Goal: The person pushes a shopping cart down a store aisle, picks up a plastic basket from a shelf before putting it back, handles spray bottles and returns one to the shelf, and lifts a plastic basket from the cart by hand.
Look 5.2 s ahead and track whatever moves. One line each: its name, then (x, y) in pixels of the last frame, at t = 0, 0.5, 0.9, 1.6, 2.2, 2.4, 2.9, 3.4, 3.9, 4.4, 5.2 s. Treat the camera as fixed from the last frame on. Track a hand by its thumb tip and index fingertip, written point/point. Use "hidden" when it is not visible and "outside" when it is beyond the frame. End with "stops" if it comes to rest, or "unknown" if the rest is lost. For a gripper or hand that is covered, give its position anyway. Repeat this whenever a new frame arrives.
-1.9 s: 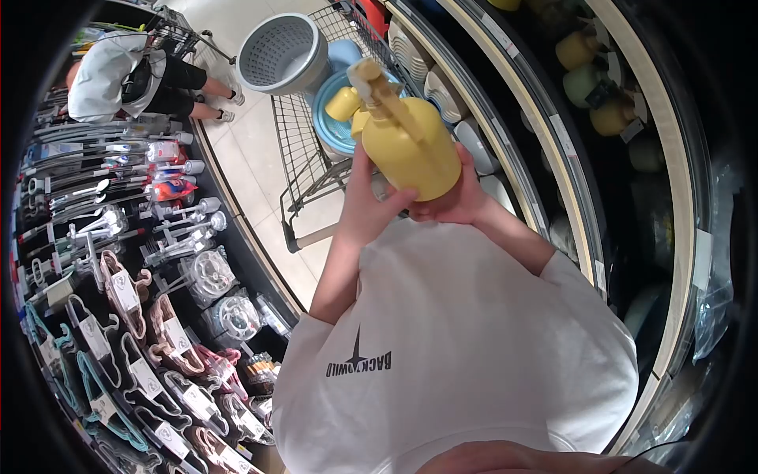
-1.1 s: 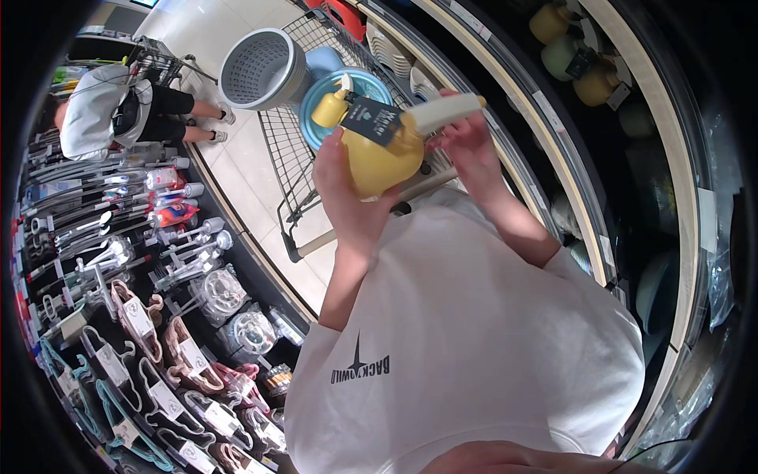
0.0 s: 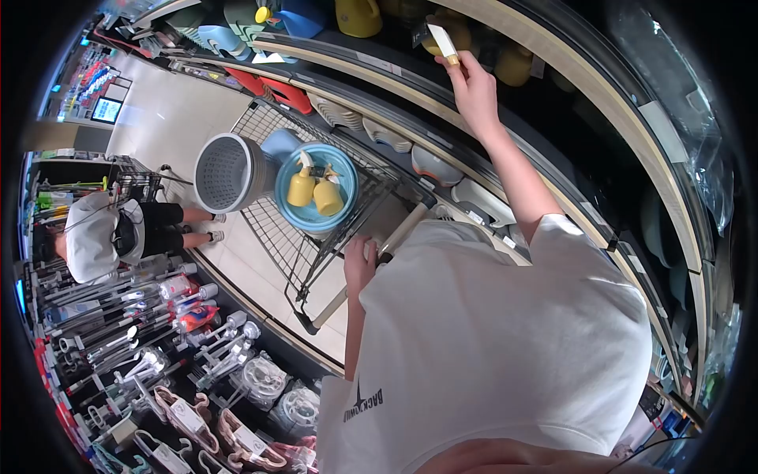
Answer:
yellow spray bottle: (328, 194) (328, 194) (328, 194) (327, 190) (317, 192) (320, 200) (325, 234) (327, 227) (335, 228) (348, 228) (345, 224)
left hand: (372, 244)/(366, 236) (371, 245)/(370, 242) (368, 245)/(368, 243) (339, 195)/(310, 197) (315, 200)/(300, 204) (294, 224)/(310, 205) (284, 264)/(316, 234) (322, 271)/(298, 250) (363, 261)/(285, 259) (370, 275)/(292, 254) (346, 271)/(291, 244)
right hand: (447, 64)/(444, 59) (444, 47)/(439, 53) (405, 152)/(401, 144) (395, 218)/(395, 217) (395, 217)/(393, 216) (372, 194)/(368, 191) (323, 197)/(312, 171) (338, 193)/(307, 160) (374, 182)/(333, 156) (393, 204)/(319, 167) (386, 205)/(334, 166)

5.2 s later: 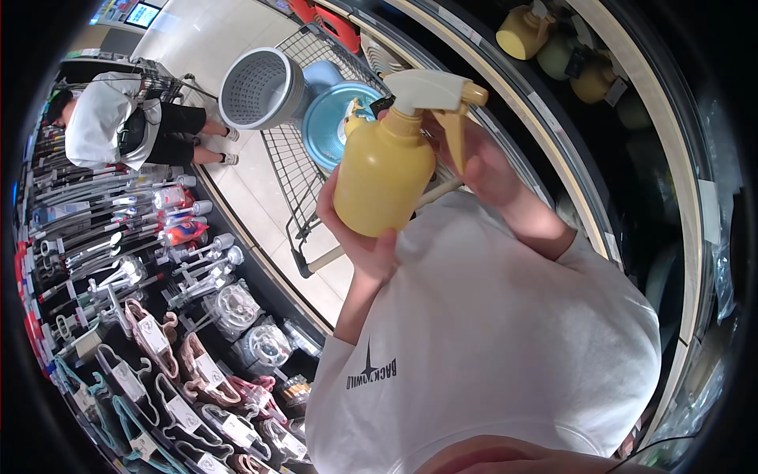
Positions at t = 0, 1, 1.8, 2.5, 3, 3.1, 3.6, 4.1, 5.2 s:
yellow spray bottle: (385, 172) (360, 174) (490, 90) (544, 74) stops
yellow spray bottle: (353, 127) (353, 127) (353, 127) (353, 127) (353, 127) (353, 127) (353, 127) (353, 127) (371, 142)
wire shopping cart: (332, 148) (332, 148) (332, 148) (332, 148) (332, 148) (332, 148) (348, 148) (354, 151) (354, 151)
left hand: (391, 225)/(328, 176) (324, 195)/(365, 162) (399, 168)/(412, 161) (410, 195)/(406, 190) (409, 194)/(407, 189) (410, 194)/(407, 190) (408, 195)/(407, 195) (421, 198)/(416, 195) (389, 149)/(355, 147)
right hand: (472, 167)/(412, 105) (458, 129)/(443, 131) (556, 114)/(567, 96) (578, 68)/(590, 64) (572, 64)/(583, 57) (567, 76)/(581, 62) (444, 158)/(447, 134) (453, 166)/(455, 142) (467, 179)/(464, 156)

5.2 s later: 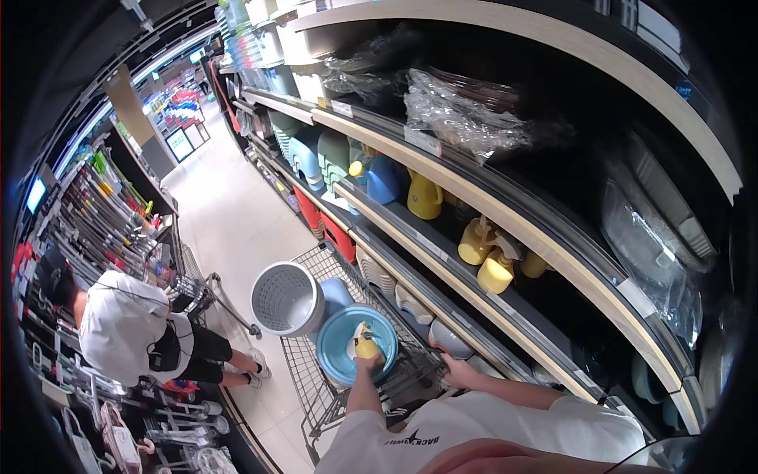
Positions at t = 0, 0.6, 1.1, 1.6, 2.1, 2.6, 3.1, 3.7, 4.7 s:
yellow spray bottle: (367, 348) (354, 361) (386, 375) (374, 391) (382, 386) (370, 385) (384, 386) (390, 384) (403, 385)
left hand: (382, 354)/(353, 352) (345, 373)/(351, 365) (357, 390)/(385, 371) (346, 397)/(378, 380) (356, 408)/(369, 376) (392, 405)/(337, 388) (398, 409)/(347, 389) (408, 409)/(359, 377) (420, 402)/(375, 386)
right hand: (447, 372)/(444, 354) (442, 366)/(440, 350) (405, 333)/(391, 330) (397, 350)/(381, 350) (400, 356)/(387, 339) (406, 366)/(393, 356) (414, 356)/(401, 342) (425, 350)/(410, 337) (434, 351)/(419, 332)

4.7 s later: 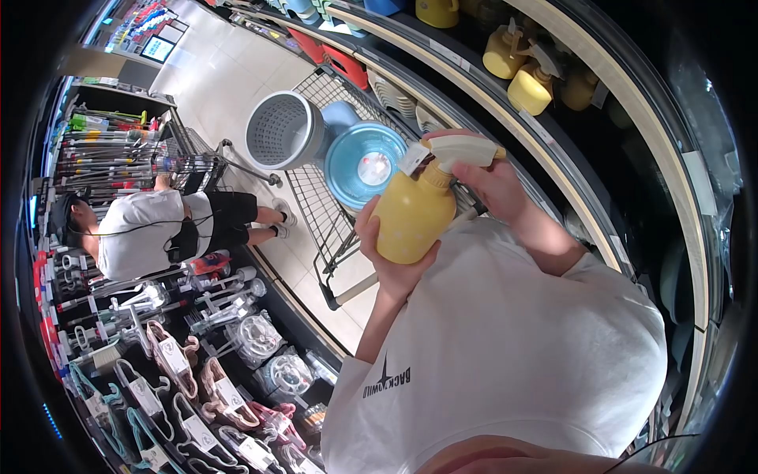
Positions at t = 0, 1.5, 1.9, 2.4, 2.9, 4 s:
yellow spray bottle: (413, 214) (389, 210) (404, 210) (483, 191) (604, 120) (527, 81)
left hand: (437, 238)/(374, 217) (361, 215)/(406, 197) (364, 215)/(422, 197) (434, 181)/(481, 185) (470, 190)/(477, 190) (420, 174)/(424, 174)
right hand: (452, 166)/(430, 138) (439, 193)/(419, 143) (435, 187)/(420, 145) (501, 171)/(500, 148) (607, 123)/(613, 125) (551, 90)/(558, 85)

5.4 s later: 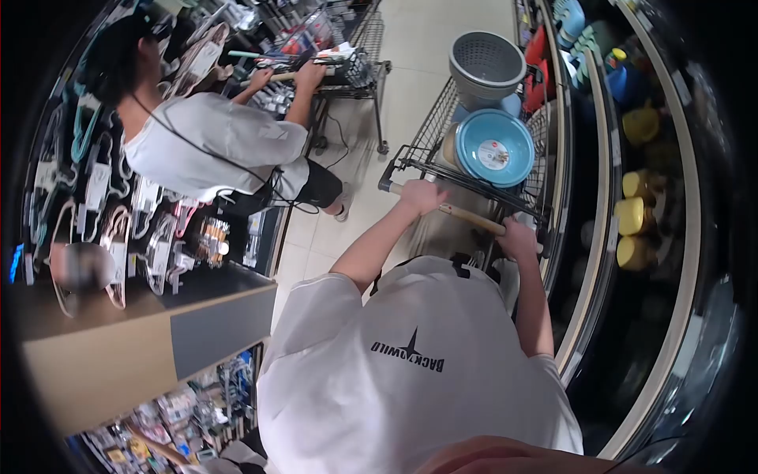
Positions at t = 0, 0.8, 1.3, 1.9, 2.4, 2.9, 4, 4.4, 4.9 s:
wire shopping cart: (477, 156) (464, 199) (429, 231) (412, 264) (424, 242) (437, 222) (473, 167) (478, 134) (482, 95)
left hand: (443, 191)/(429, 199) (374, 269)/(367, 270) (324, 321)/(320, 317) (302, 359)/(300, 359) (307, 351)/(305, 349) (333, 322)/(330, 320) (379, 244)/(373, 248) (399, 178)/(391, 188) (419, 109)/(411, 121)
right hand: (499, 236)/(506, 228) (454, 326)/(460, 322) (400, 382)/(407, 377) (372, 421)/(379, 414) (385, 414)/(391, 411) (415, 382)/(423, 375) (467, 311)/(479, 302) (492, 243)/(501, 233) (511, 156)/(519, 149)

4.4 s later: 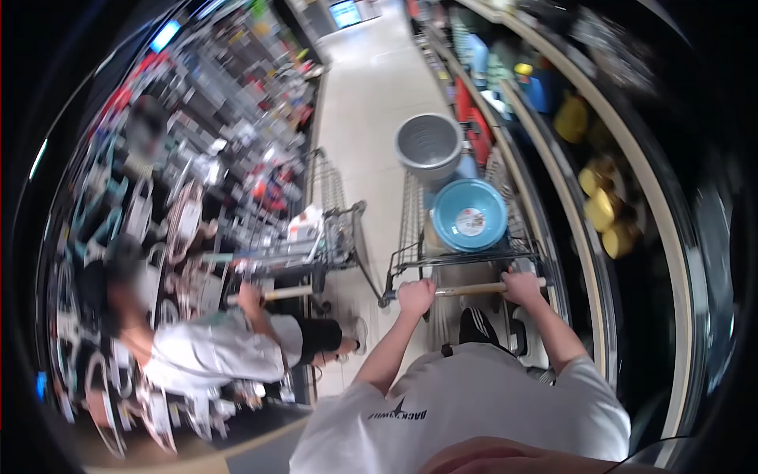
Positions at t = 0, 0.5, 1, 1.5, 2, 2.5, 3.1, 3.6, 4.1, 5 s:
wire shopping cart: (456, 225) (440, 184) (419, 137) (404, 106) (395, 89) (393, 72) (389, 60) (384, 53) (383, 47) (386, 34)
left hand: (430, 280)/(425, 290) (420, 227)/(417, 238) (402, 177)/(401, 185) (389, 137)/(388, 145) (379, 113)/(377, 121) (375, 96)/(374, 102) (376, 78)/(375, 83) (377, 66)/(376, 71) (374, 61)/(373, 66) (369, 48)/(368, 52)
right hand: (506, 292)/(509, 282) (491, 231)/(494, 224) (468, 180)/(470, 173) (446, 139)/(449, 134) (430, 115)/(433, 111) (422, 94)/(424, 91) (417, 75)/(419, 73) (413, 65)/(415, 63) (408, 58)/(409, 56) (400, 45)/(401, 45)

